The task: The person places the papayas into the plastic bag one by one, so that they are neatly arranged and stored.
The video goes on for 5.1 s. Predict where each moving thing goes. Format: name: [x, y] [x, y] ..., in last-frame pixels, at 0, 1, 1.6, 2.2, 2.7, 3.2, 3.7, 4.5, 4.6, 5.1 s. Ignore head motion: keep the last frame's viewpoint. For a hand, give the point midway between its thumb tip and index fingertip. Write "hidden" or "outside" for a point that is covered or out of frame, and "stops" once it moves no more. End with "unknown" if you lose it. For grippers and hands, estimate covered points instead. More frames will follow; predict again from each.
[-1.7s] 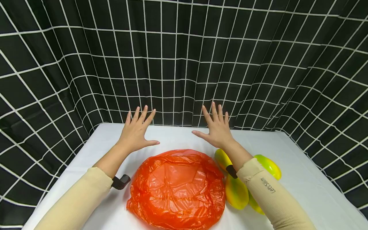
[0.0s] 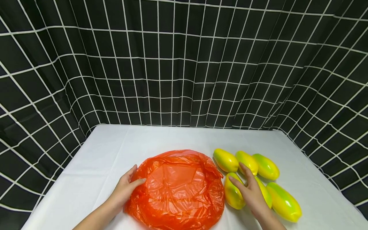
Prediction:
yellow-green papaya: [234, 191] [234, 191] [234, 189] [229, 176] [202, 157] [165, 154] [152, 166] [152, 171] stops
right hand: [238, 169] [236, 176] [239, 174] [237, 161] [210, 144] [171, 141] [155, 153] [153, 159] [153, 159] [156, 154]

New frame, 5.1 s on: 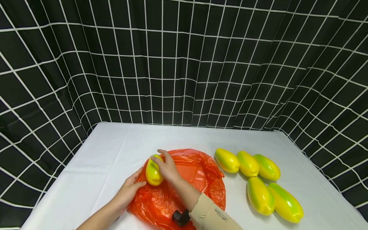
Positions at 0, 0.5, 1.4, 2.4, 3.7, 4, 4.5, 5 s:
yellow-green papaya: [227, 160] [227, 160] [227, 160] [224, 158] [224, 149] [220, 141] [192, 145] [176, 155]
right hand: [158, 153] [190, 133] [230, 136] [229, 149] [235, 138] [230, 130] [201, 134] [184, 144]

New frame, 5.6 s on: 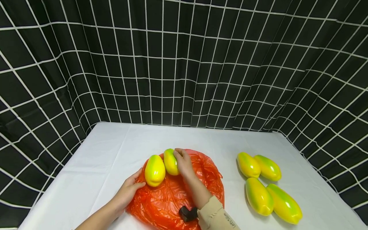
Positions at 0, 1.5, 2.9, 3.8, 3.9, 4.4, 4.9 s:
right hand: [179, 151] [177, 152] [207, 141] [259, 155] [262, 158] [267, 169] [261, 174]

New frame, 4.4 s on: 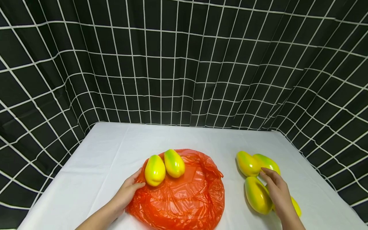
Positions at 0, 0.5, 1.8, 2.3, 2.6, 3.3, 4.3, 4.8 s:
yellow-green papaya: [258, 195] [256, 195] [256, 196] [256, 195] [256, 193] [256, 181] [202, 184] [162, 215]
right hand: [266, 168] [261, 173] [264, 178] [265, 177] [266, 176] [264, 161] [216, 142] [162, 208]

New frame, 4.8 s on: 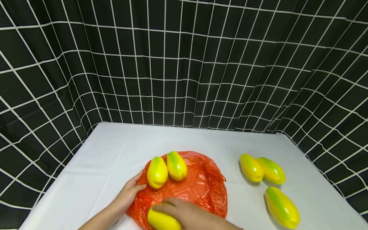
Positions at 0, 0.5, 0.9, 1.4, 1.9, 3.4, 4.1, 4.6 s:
yellow-green papaya: [163, 219] [205, 153] [199, 158] [195, 162] [195, 164] [196, 167] stops
right hand: [163, 212] [210, 145] [204, 150] [199, 154] [199, 156] [238, 143] [252, 152] [252, 155]

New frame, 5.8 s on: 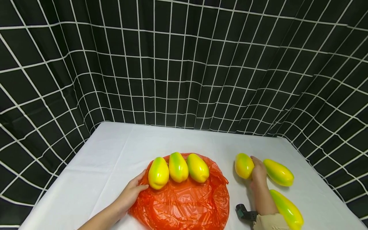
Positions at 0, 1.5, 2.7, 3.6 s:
yellow-green papaya: [244, 165] [168, 196] [154, 210] [156, 210]
right hand: [258, 157] [182, 178] [166, 191] [169, 187]

